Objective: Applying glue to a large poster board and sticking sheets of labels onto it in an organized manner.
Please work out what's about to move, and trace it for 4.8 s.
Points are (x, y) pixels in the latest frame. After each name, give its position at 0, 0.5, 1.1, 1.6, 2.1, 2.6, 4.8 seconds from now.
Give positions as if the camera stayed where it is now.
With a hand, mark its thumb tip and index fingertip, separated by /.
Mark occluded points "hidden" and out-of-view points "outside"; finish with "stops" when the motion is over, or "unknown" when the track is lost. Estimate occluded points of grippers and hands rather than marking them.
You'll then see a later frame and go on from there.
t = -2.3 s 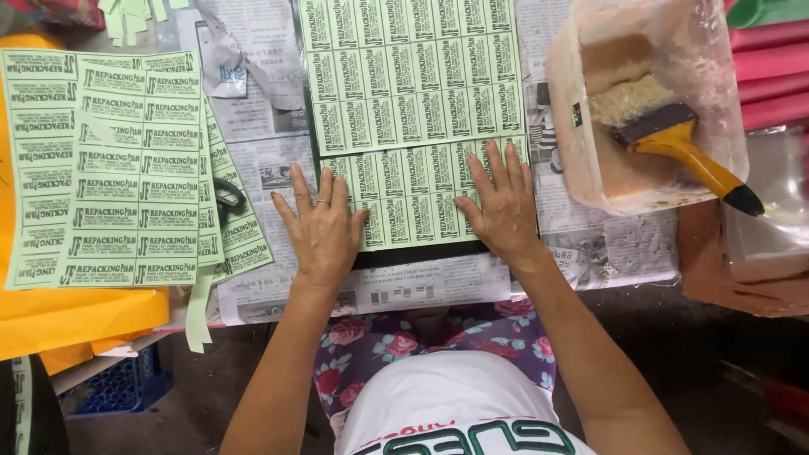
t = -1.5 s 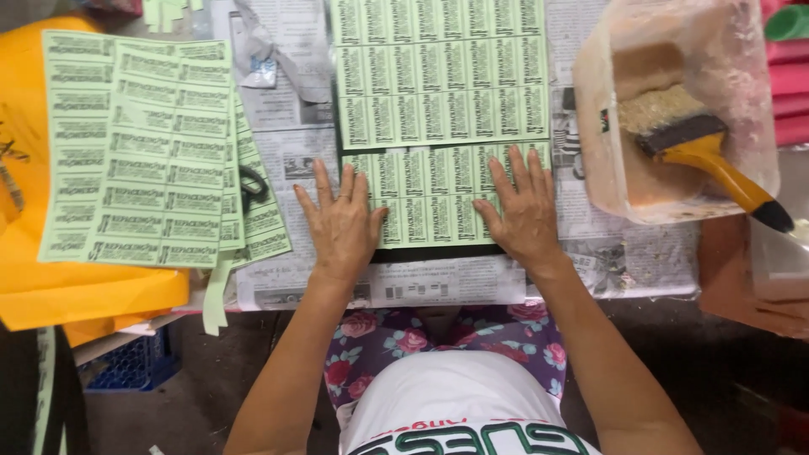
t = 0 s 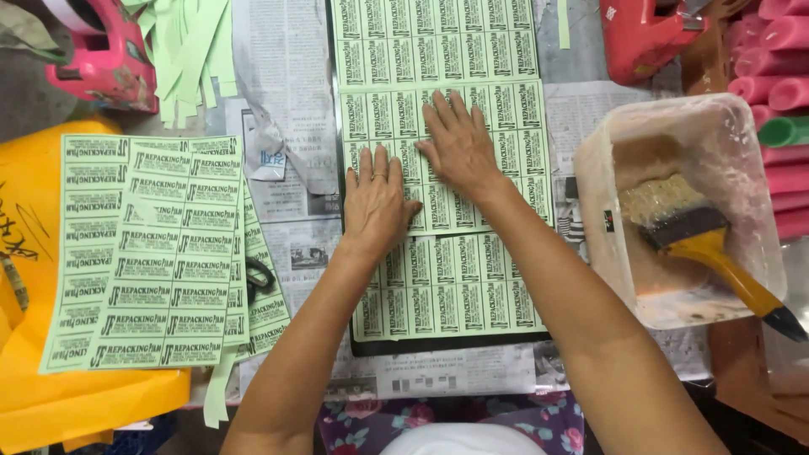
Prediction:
label-covered poster board: (442, 162) (442, 162) (442, 162) (457, 187) (455, 170) (459, 165) outside
left hand: (422, 205)/(395, 160) (416, 214)/(397, 167) (388, 332)/(378, 285) (320, 385)/(307, 353) (317, 243)/(352, 236) (386, 219)/(384, 185) (78, 294)/(39, 287)
right hand: (412, 142)/(423, 109) (455, 165)/(465, 126) (524, 328)/(539, 291) (449, 355)/(444, 322) (485, 366)/(480, 339) (533, 358)/(541, 364) unknown

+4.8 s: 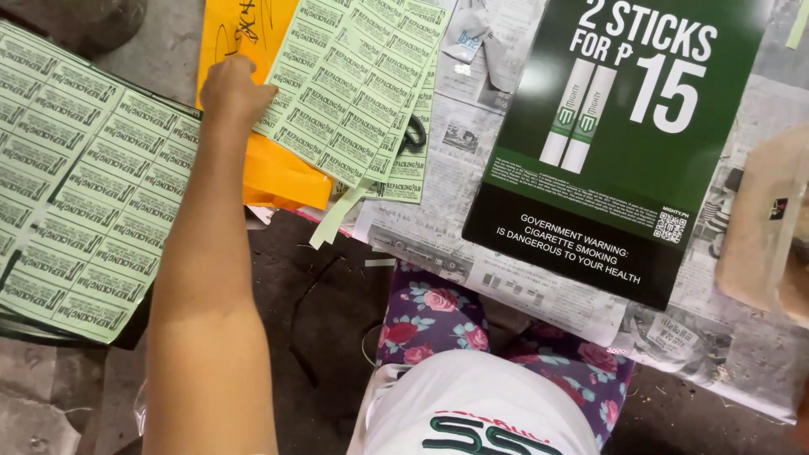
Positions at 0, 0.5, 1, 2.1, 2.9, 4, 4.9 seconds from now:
yellow-handled glue brush: outside outside outside outside outside (635, 16) outside
left hand: (275, 89)/(250, 70) (277, 66)/(260, 76) (364, 95)/(346, 56) (508, 205)/(515, 182) (516, 180)/(515, 149) (519, 178)/(521, 133) (517, 178)/(518, 133)

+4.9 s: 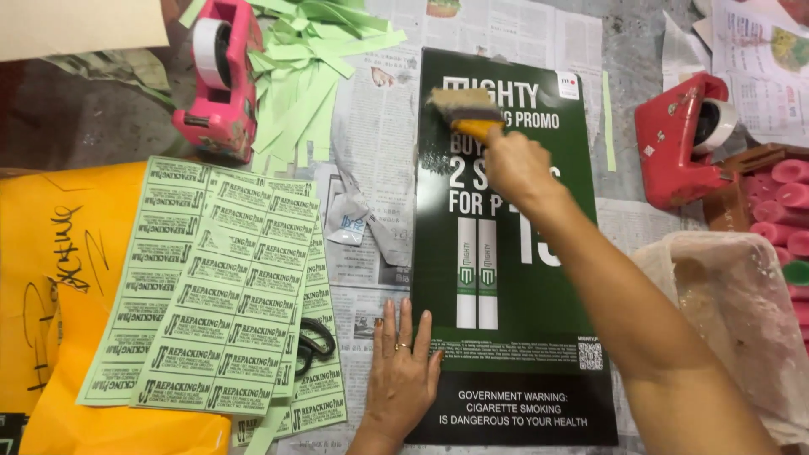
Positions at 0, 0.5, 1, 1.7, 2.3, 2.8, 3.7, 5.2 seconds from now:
yellow-handled glue brush: (475, 124) (457, 102) (508, 164) (536, 140) (568, 137) (581, 177) (678, 313) (467, 224)
left hand: (443, 354)/(430, 311) (442, 352)/(427, 310) (444, 353)/(431, 310) (442, 353)/(431, 310) (440, 354)/(430, 311) (442, 352)/(431, 310) (438, 363)/(420, 324) (433, 439)/(416, 384)
right hand: (493, 151)/(492, 144) (469, 132)/(464, 132) (530, 197)/(523, 190) (558, 174)/(549, 165) (594, 168)/(584, 150) (605, 212)/(598, 190) (687, 338)/(683, 337) (481, 234)/(479, 259)

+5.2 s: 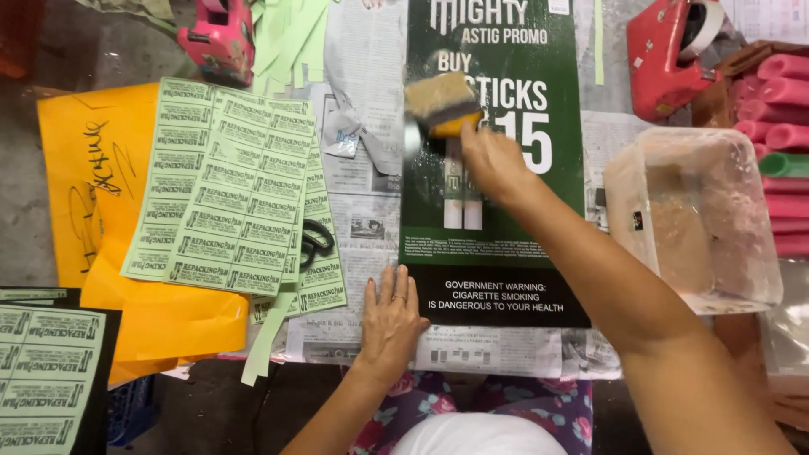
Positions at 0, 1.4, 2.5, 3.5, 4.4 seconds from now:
yellow-handled glue brush: (453, 120) (558, 159) (465, 220) (505, 305) (613, 354)
left hand: (429, 323)/(412, 276) (429, 324)/(411, 278) (427, 321)/(408, 301) (405, 325)/(406, 311) (415, 333)/(414, 314)
right hand: (465, 126)/(466, 156) (574, 200)/(576, 165) (502, 258)/(485, 224) (556, 333)/(527, 307) (653, 409)/(633, 365)

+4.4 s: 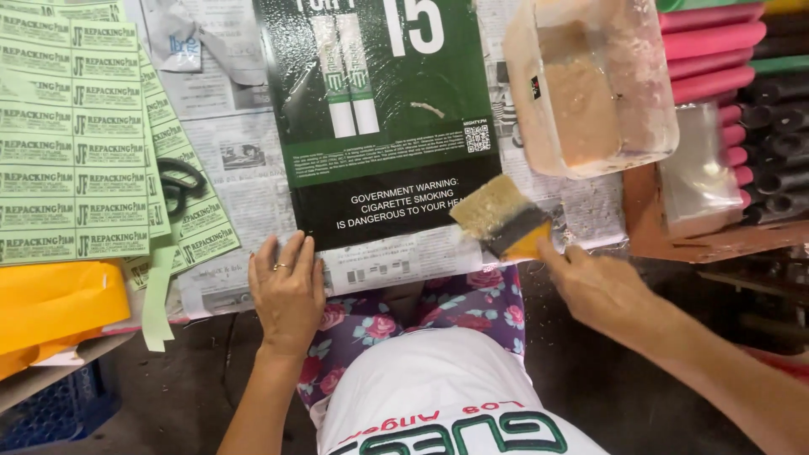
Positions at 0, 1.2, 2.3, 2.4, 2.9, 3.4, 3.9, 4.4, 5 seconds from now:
yellow-handled glue brush: (522, 235) (587, 114) hidden hidden hidden hidden hidden (594, 107) (594, 107)
narrow two-column green label sheet: (73, 145) (73, 145) outside outside outside stops
left hand: (318, 260)/(312, 239) (91, 264)/(76, 233) outside outside (128, 199)/(130, 200) (135, 194)/(125, 204) (139, 195)/(132, 206) (26, 184)/(36, 188) outside
right hand: (560, 278)/(540, 241) (577, 169)/(570, 133) (138, 201)/(147, 154) (154, 183)/(159, 131) (141, 155)/(136, 99) (160, 150)/(173, 125) (152, 141)/(177, 117) (180, 177)/(183, 124) (177, 103)/(183, 122)

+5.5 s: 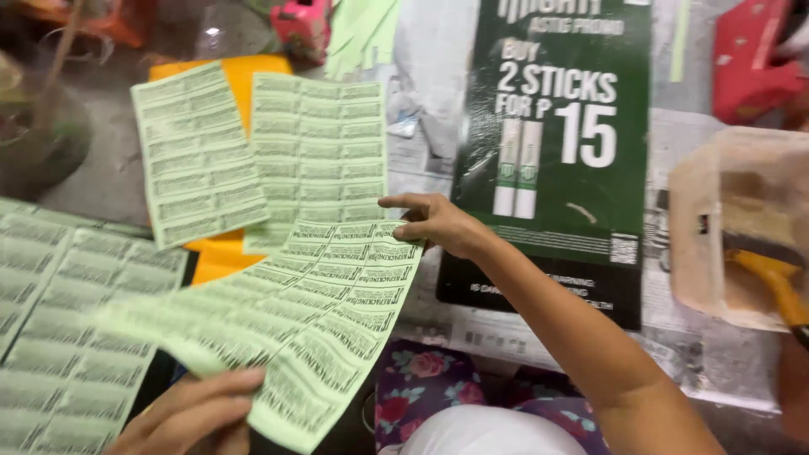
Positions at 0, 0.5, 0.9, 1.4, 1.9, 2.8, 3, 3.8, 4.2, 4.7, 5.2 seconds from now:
three-column green label sheet: (303, 322) (547, 1) outside (564, 24) (558, 28) (560, 38) stops
three-column green label sheet: (319, 154) (319, 154) (319, 154) (319, 154) (319, 154) (319, 154) (319, 154) (319, 154) (314, 170) (309, 184) (374, 285)
left hand: (255, 433)/(254, 403) (457, 58)/(459, 45) (495, 21)/outside (486, 36)/(481, 14) (544, 19)/outside (516, 57)/outside (491, 73)/(498, 9) (312, 201)/(301, 212) (346, 268)/(352, 238) (309, 260)/(316, 250) (361, 403)/(366, 382)
right hand: (394, 235)/(379, 203) (671, 46)/(685, 14) (670, 39)/(679, 22) (641, 57)/(648, 37) (574, 13)/outside (572, 21)/outside (562, 27)/outside (702, 163)/(708, 118) (599, 312)/(593, 269) (487, 293)/(476, 266) (465, 204)/(448, 216)

